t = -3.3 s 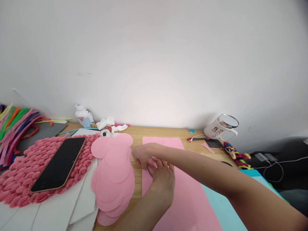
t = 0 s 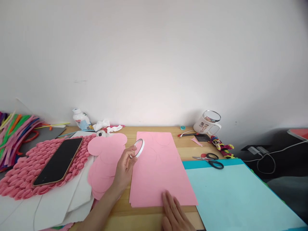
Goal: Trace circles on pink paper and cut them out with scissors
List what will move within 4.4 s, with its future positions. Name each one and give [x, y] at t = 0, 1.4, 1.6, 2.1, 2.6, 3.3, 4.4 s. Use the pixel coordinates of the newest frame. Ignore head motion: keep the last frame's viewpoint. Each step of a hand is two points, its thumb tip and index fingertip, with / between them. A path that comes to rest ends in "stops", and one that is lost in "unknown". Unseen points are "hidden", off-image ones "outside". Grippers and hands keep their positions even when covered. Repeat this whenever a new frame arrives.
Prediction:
round ring template with white rim: [139, 148] [146, 170] [147, 171] [147, 169] stops
stack of pink paper sheets: [159, 167] [157, 155] stops
small thin tracing stick: hidden [160, 166] [159, 162] [156, 157] [146, 153] hidden [158, 162]
left hand: [135, 156]/[134, 160] [145, 182]/[142, 183] [147, 184]/[144, 183] [153, 182]/[155, 175] [151, 178]/[156, 172] [143, 184]/[158, 170] [151, 176]/[159, 172]
right hand: [165, 218]/[163, 227] [163, 166]/[159, 168] [162, 162]/[157, 163] [159, 156]/[156, 159] [150, 153]/[146, 154] [143, 157]/[138, 160] [162, 161]/[158, 159]

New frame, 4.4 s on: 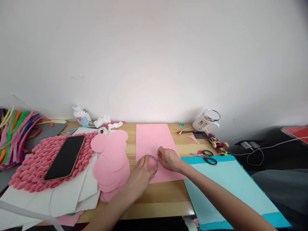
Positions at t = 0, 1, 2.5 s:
small thin tracing stick: [158, 158] [161, 170] hidden
right hand: [161, 158]/[158, 155] [164, 170]/[165, 172] [161, 179]/[156, 184]

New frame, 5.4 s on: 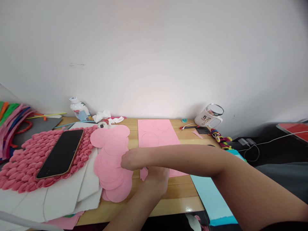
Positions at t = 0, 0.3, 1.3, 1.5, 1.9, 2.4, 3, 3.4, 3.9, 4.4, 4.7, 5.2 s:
round ring template with white rim: hidden [152, 163] [155, 159] [156, 160] [155, 154] [170, 151] [176, 157] stops
small thin tracing stick: hidden hidden [169, 146] [180, 149] [184, 159] [196, 151] [193, 154] stops
right hand: [141, 163]/[137, 169] [144, 155]/[140, 158] [173, 146]/[168, 148] [184, 150]/[179, 151] [188, 161]/[183, 161] [199, 154]/[195, 151] [199, 154]/[194, 153] [197, 154]/[192, 154] stops

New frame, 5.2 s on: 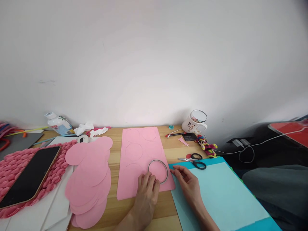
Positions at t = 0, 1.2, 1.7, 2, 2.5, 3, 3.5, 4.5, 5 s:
small thin tracing stick: [171, 169] hidden hidden hidden hidden [169, 167] [171, 169] [170, 173] [158, 186]
left hand: [153, 187]/[159, 183] [161, 181]/[167, 179] [161, 182]/[168, 179] [162, 181]/[169, 180] [164, 179]/[167, 181] [167, 180]/[169, 182] [162, 181]/[167, 182] [157, 180]/[165, 179] [158, 181]/[165, 179]
right hand: [175, 169]/[174, 168] [151, 161]/[148, 163] [150, 161]/[147, 165] [154, 158]/[151, 160] [166, 159]/[162, 158] [172, 166]/[169, 164] [175, 172]/[172, 172] [173, 177]/[175, 179] [163, 189]/[163, 195]

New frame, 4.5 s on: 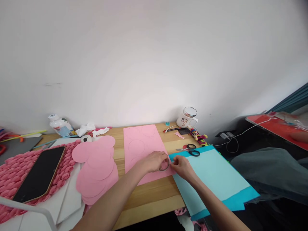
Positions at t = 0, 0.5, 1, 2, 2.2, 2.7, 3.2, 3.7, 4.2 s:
small thin tracing stick: [171, 162] [161, 173] [164, 169] [169, 163] [172, 167] hidden hidden hidden hidden
right hand: [174, 165]/[176, 166] [166, 176]/[167, 180] [157, 175]/[153, 174] [174, 172]/[168, 171] [177, 170]/[173, 171] [161, 176]/[155, 176] [154, 168]/[149, 167] [168, 179]/[162, 179] [165, 146]/[163, 151]

